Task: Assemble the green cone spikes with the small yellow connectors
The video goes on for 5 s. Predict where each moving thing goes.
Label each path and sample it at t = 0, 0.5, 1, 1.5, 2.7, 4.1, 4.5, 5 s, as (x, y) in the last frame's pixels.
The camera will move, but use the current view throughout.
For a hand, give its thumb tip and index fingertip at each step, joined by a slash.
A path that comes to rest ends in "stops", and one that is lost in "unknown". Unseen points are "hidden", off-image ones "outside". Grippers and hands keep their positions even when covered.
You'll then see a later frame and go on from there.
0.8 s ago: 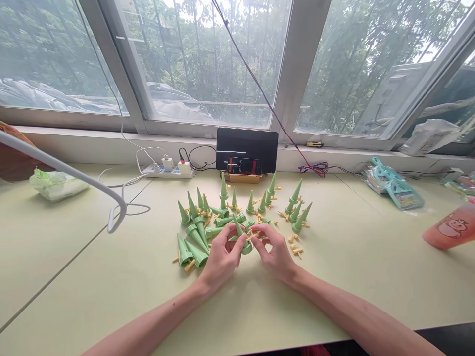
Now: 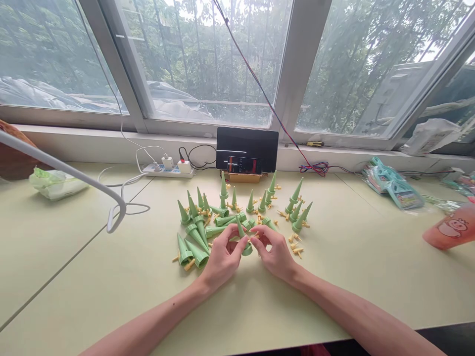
small yellow connector: (252, 237) (251, 238) (248, 229) (249, 231) (253, 231) (250, 230) stops
left hand: (250, 236)/(247, 235) (250, 237)/(248, 236) (244, 232)/(240, 236) (244, 232)/(242, 235) (249, 243)/(257, 238) (243, 235)/(244, 232) (241, 231)/(237, 230) (242, 228)/(234, 225)
right hand: (253, 238)/(250, 235) (253, 238)/(250, 234) (251, 236)/(250, 232) (248, 242)/(253, 247) (247, 248)/(252, 249) (249, 252)/(254, 250) (244, 260)/(252, 251) (242, 263)/(243, 241)

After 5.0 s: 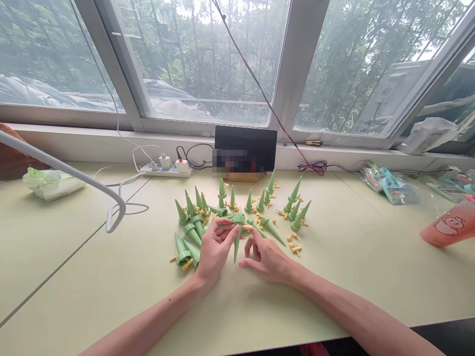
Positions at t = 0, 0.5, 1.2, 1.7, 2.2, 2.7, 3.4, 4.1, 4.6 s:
green cone spike: (237, 237) (240, 234) (241, 234) (241, 234) (241, 233) (243, 234) (244, 235) (247, 237) (248, 237)
small yellow connector: (247, 227) (249, 229) (250, 229) (250, 230) (251, 230) (251, 228) (254, 233) (256, 235) (257, 235)
left hand: (240, 228)/(232, 224) (244, 230)/(237, 221) (244, 233)/(239, 221) (245, 236)/(240, 224) (246, 238)/(239, 225) (246, 234)/(238, 229) (251, 244)/(243, 236) (246, 244)/(251, 237) (246, 245)/(250, 237)
right hand: (240, 263)/(242, 241) (241, 258)/(241, 233) (242, 255)/(251, 250) (243, 252)/(251, 249) (243, 251)/(251, 249) (243, 252)/(242, 231) (245, 249)/(246, 248) stops

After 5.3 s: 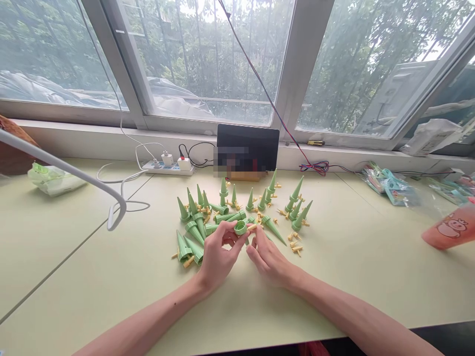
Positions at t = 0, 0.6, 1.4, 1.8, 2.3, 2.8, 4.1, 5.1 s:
green cone spike: (242, 230) (243, 231) (245, 231) (249, 233) (252, 235) (253, 237) (244, 232) (246, 232)
left hand: (248, 235)/(241, 230) (246, 237)/(245, 230) (246, 238)/(248, 230) (244, 240)/(252, 232) (245, 242)/(257, 234) (244, 242)/(258, 233) (247, 227)/(241, 243) (250, 236)/(242, 245)
right hand: (248, 245)/(245, 237) (248, 246)/(249, 247) (249, 243)/(253, 247) (248, 245)/(256, 250) (255, 235)/(265, 249) (256, 236)/(266, 248) (250, 248)/(259, 249) (251, 243)/(263, 249)

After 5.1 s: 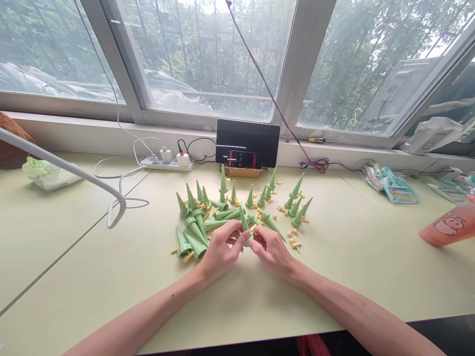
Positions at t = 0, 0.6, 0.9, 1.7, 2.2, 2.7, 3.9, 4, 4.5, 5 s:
green cone spike: (246, 228) (250, 229) (254, 233) (259, 237) (263, 231) (264, 232) (251, 237) (251, 236) (247, 232) (248, 230)
left hand: (250, 233)/(242, 241) (247, 236)/(253, 237) (245, 236)/(256, 235) (245, 237)/(262, 229) (250, 233)/(249, 224) (250, 227)/(252, 245) (249, 223)/(249, 235) (250, 224)/(249, 235) (253, 231)/(248, 228) (254, 235)/(250, 230)
right hand: (250, 239)/(262, 245) (250, 240)/(263, 246) (250, 240)/(260, 246) (253, 235)/(262, 244) (261, 228)/(265, 240) (259, 229)/(266, 240) (249, 257)/(259, 246) (248, 256)/(260, 246) (251, 250)/(261, 244) (250, 245)/(262, 245)

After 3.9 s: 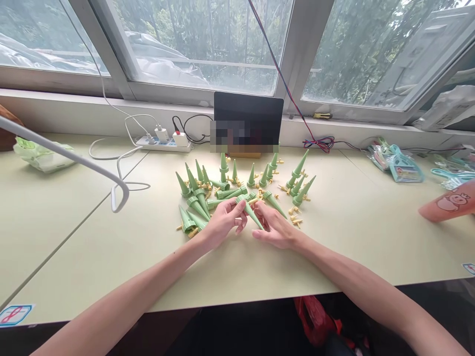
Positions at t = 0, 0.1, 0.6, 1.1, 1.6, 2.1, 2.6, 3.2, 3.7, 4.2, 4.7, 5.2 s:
left hand: (249, 200)/(249, 212) (250, 201)/(249, 212) (253, 208)/(248, 206) (254, 212)/(250, 208) (251, 213)/(251, 204) (247, 215)/(251, 206) (245, 215)/(252, 210) (245, 215)/(254, 210) (247, 216)/(257, 210) (250, 213)/(248, 209) (249, 206)/(249, 225) (249, 206)/(248, 222)
right hand: (249, 232)/(259, 222) (249, 231)/(260, 222) (252, 226)/(261, 221) (250, 221)/(262, 221) (251, 221)/(262, 221) (252, 220)/(261, 221) (252, 220)/(263, 223) (253, 219)/(264, 221) (254, 215)/(268, 223) (259, 207)/(269, 219) (255, 215)/(259, 222) (252, 219)/(257, 224)

